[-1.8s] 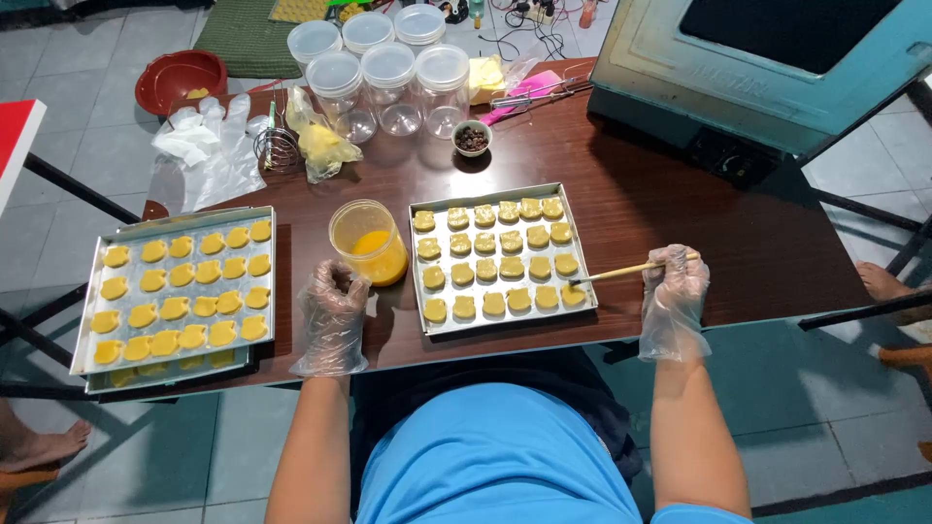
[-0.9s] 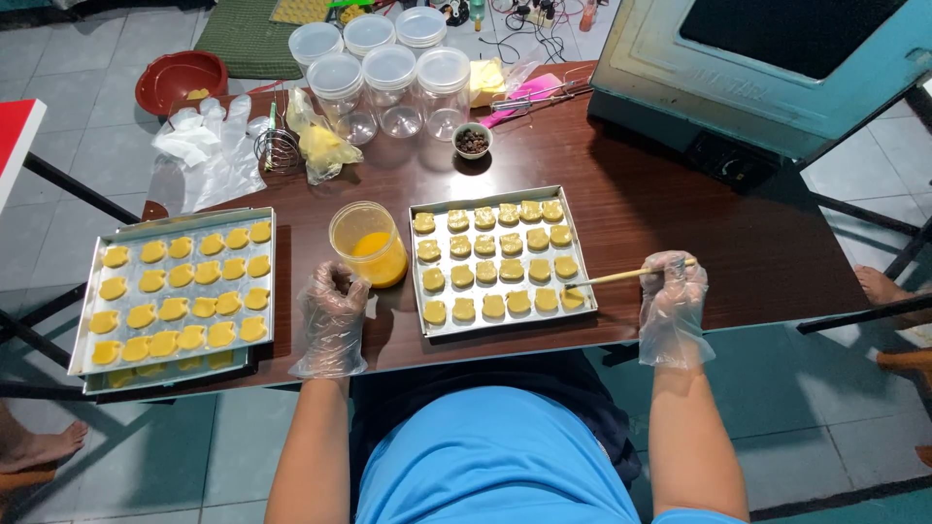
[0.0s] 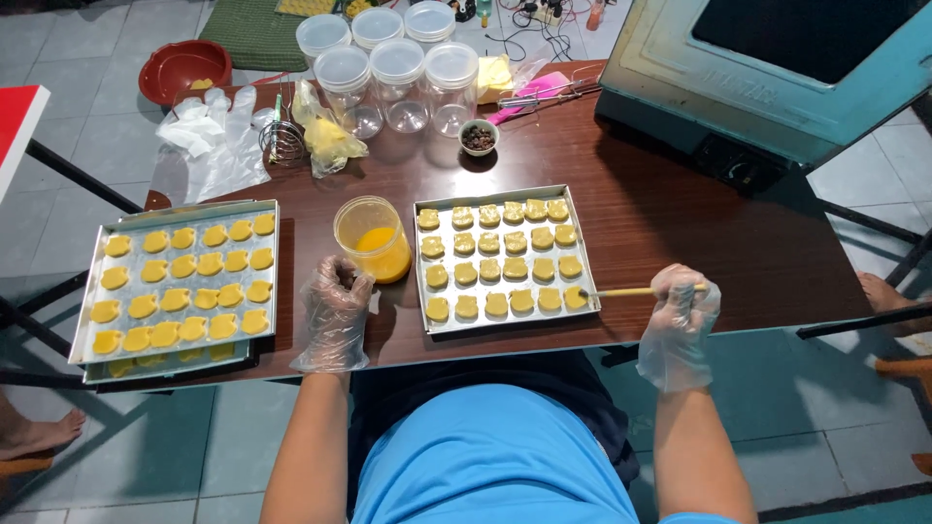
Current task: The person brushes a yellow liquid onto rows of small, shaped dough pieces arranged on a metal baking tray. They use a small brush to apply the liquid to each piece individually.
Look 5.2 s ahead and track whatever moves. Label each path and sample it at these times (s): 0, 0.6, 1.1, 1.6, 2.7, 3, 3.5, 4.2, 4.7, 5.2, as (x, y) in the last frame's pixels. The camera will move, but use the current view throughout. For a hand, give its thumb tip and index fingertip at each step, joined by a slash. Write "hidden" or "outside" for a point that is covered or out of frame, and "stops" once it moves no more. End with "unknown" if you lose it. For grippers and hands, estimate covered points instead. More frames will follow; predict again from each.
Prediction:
small wooden-handled brush: (641, 291) (629, 305) (621, 308) (608, 306) (527, 271) (495, 275) (496, 272) (467, 268) (461, 283) (501, 284)
left hand: (374, 273)/(356, 265) (371, 274)/(355, 268) (370, 276)/(354, 277) (365, 284)/(349, 298) (432, 326)/(408, 316) stops
right hand: (684, 263)/(657, 301) (643, 301)/(637, 316) (629, 305)/(626, 320) (612, 299)/(615, 320) (533, 273)/(536, 273) (490, 277)/(492, 279) (490, 276)/(492, 278) (459, 272)/(462, 276) (460, 284)/(460, 288) (489, 279)/(489, 285)

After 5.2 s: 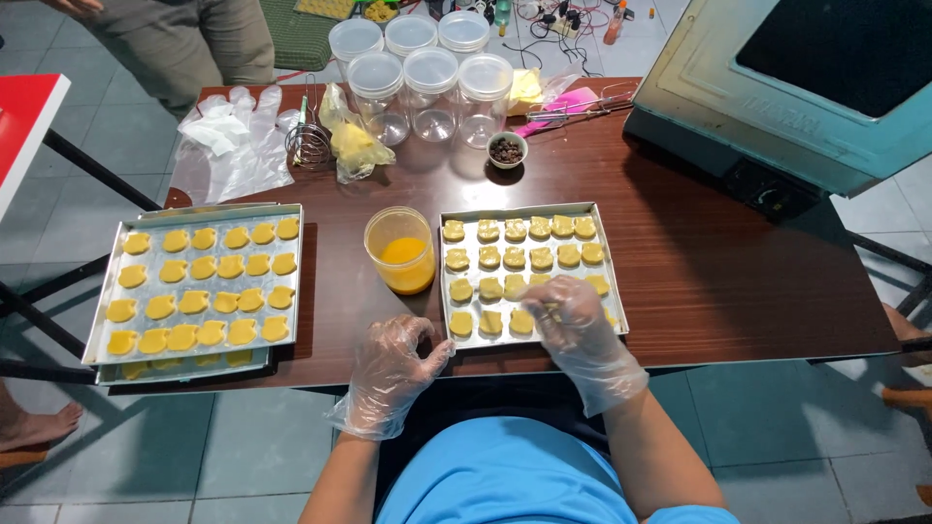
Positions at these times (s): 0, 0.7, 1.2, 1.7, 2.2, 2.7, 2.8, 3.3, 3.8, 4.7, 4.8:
small wooden-handled brush: (533, 304) (546, 289) (580, 288) (582, 297) (597, 296) (637, 295) (617, 303) (636, 301) (644, 295) (647, 295) (644, 277)
right hand: (521, 299)/(519, 305) (552, 289)/(551, 293) (592, 287)/(590, 295) (589, 295)/(587, 303) (610, 288)/(610, 299) (654, 283)/(647, 298) (624, 291)/(623, 306) (648, 281)/(647, 298) (662, 284)/(655, 297) (665, 299)/(657, 301) (660, 282)/(650, 281)

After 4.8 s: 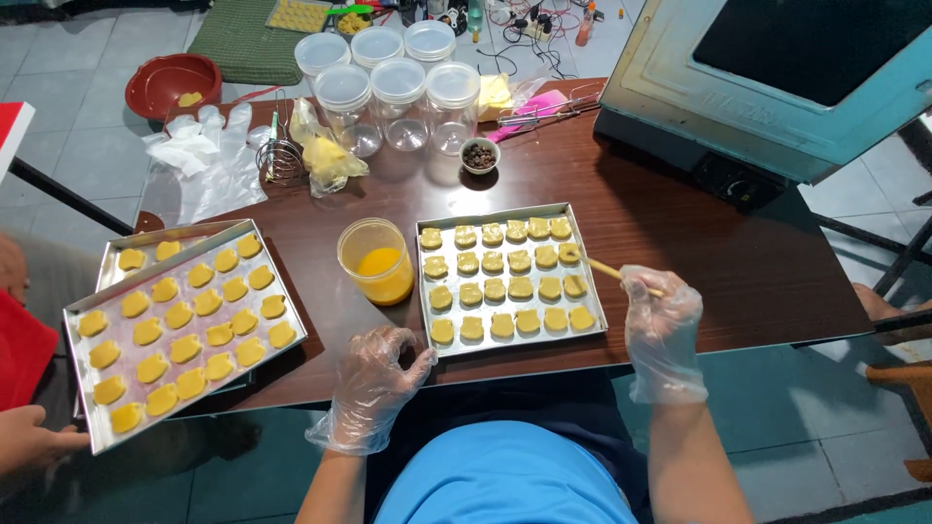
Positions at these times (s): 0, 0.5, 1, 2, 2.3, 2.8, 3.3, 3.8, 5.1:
small wooden-handled brush: (616, 274) (604, 261) (613, 262) (596, 262) (596, 265) (578, 262) (575, 252) (569, 252) (567, 274)
right hand: (631, 278)/(623, 278) (620, 258)/(611, 267) (626, 253)/(625, 262) (605, 258)/(597, 264) (606, 261)/(597, 266) (593, 257)/(585, 261) (585, 250)/(580, 251) (585, 248)/(578, 255) (582, 275)/(582, 273)

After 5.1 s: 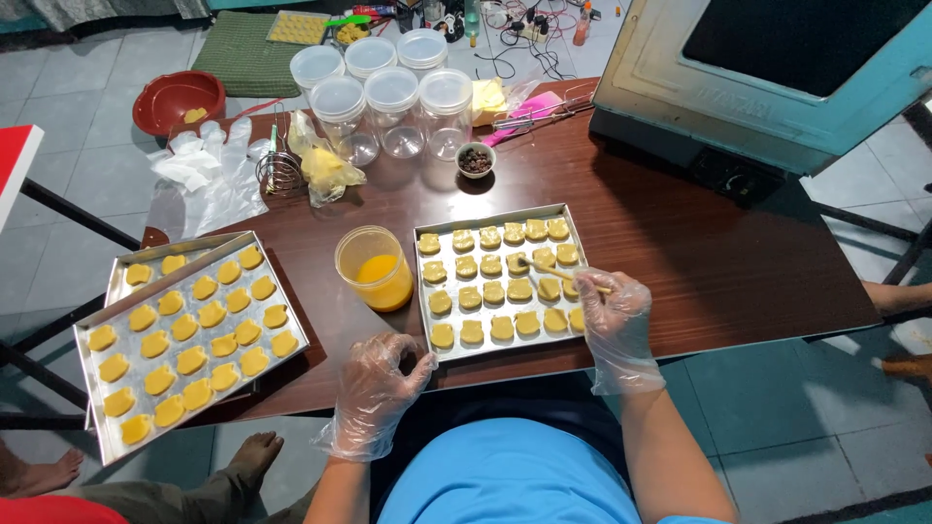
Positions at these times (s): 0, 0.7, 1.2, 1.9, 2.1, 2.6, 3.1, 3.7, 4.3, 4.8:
small wooden-handled brush: (564, 275) (563, 270) (565, 254) (531, 238) (542, 226) (527, 224) (493, 232) (495, 234) (495, 238) (513, 233)
right hand: (578, 276)/(578, 274) (579, 271)/(576, 275) (580, 255)/(577, 261) (538, 230)/(535, 238) (552, 221)/(552, 224) (539, 218)/(537, 222) (503, 226)/(503, 227) (506, 227)/(506, 233) (508, 229)/(507, 235) (520, 224)/(521, 230)

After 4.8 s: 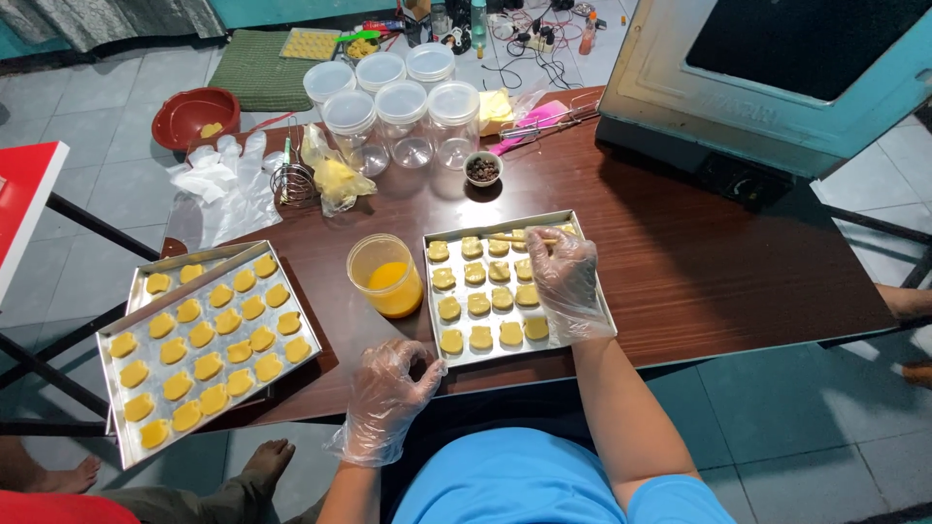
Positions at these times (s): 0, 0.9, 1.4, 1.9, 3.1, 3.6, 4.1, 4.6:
small wooden-handled brush: (523, 239) (472, 236) (473, 238) (466, 238) (489, 322) (491, 361) (496, 341) (495, 363)
right hand: (529, 229)/(530, 235) (486, 223)/(483, 236) (488, 221)/(492, 233) (475, 225)/(475, 234) (499, 331)/(494, 322) (499, 374)/(492, 367) (503, 353)/(496, 346) (503, 371)/(495, 366)

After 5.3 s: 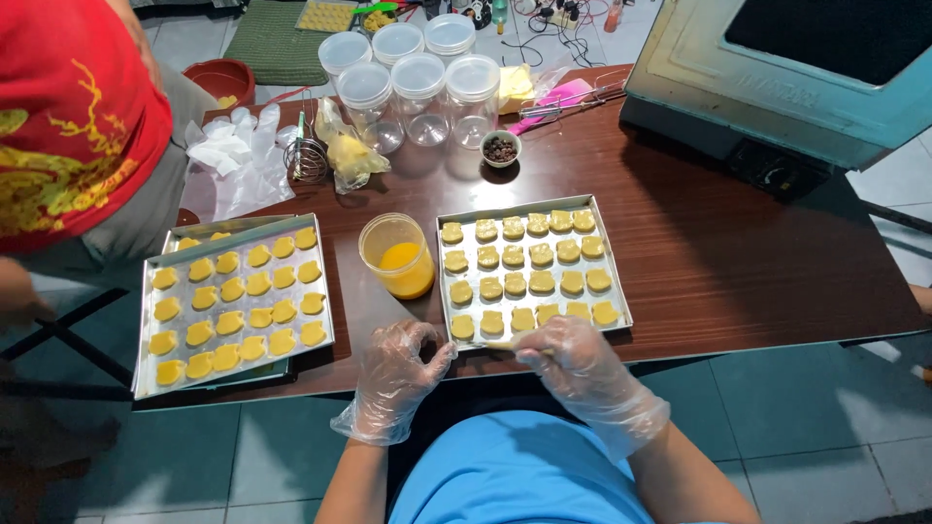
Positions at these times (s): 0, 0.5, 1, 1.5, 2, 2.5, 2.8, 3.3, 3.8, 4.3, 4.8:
small wooden-handled brush: (514, 346) (531, 334) (530, 346) (547, 335) (565, 326) (582, 337) (593, 336) (599, 329) (594, 325) (636, 306) (632, 314)
right hand: (521, 351)/(509, 350) (543, 351)/(532, 343) (543, 356)/(532, 352) (560, 348)/(548, 342) (577, 338)/(568, 332) (591, 342)/(583, 346) (605, 342)/(597, 346) (611, 341)/(606, 334) (608, 335)/(602, 331) (659, 295)/(655, 299) (655, 302)/(646, 308)

